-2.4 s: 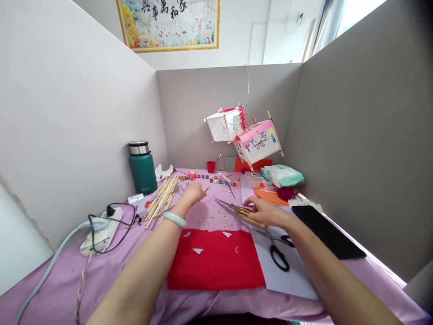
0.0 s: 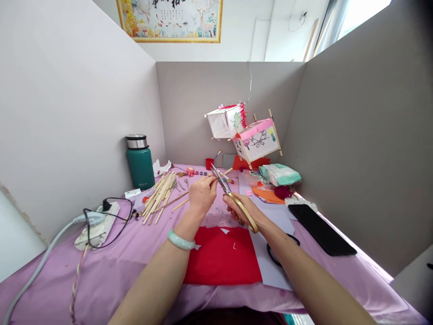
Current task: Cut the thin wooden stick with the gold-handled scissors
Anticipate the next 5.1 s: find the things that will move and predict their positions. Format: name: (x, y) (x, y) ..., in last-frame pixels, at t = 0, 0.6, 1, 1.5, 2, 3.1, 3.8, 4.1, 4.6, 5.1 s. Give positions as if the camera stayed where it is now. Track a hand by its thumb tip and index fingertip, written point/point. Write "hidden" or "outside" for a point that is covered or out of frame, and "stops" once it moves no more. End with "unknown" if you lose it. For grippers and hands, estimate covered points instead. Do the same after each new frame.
left hand: (217, 181)/(218, 179) (216, 181)/(215, 182) (213, 181)/(213, 186) (215, 180)/(214, 180) (214, 179)/(214, 182) (213, 181)/(213, 189) (213, 181)/(213, 184) (212, 182)/(213, 189) (213, 183)/(212, 183) (212, 183)/(214, 190)
right hand: (224, 198)/(226, 204) (224, 198)/(226, 202) (223, 200)/(223, 201) (223, 199)/(222, 200) (222, 201)/(222, 199) (221, 203)/(221, 200) (223, 202)/(222, 199) (222, 205)/(222, 201) stops

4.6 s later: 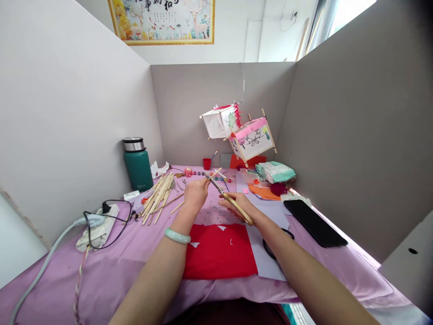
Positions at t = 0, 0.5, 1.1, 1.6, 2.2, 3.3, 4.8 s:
left hand: (209, 182)/(209, 182) (209, 182)/(211, 189) (209, 182)/(210, 188) (208, 183)/(210, 188) (212, 183)/(211, 187) (210, 184)/(212, 191) (210, 184)/(210, 191)

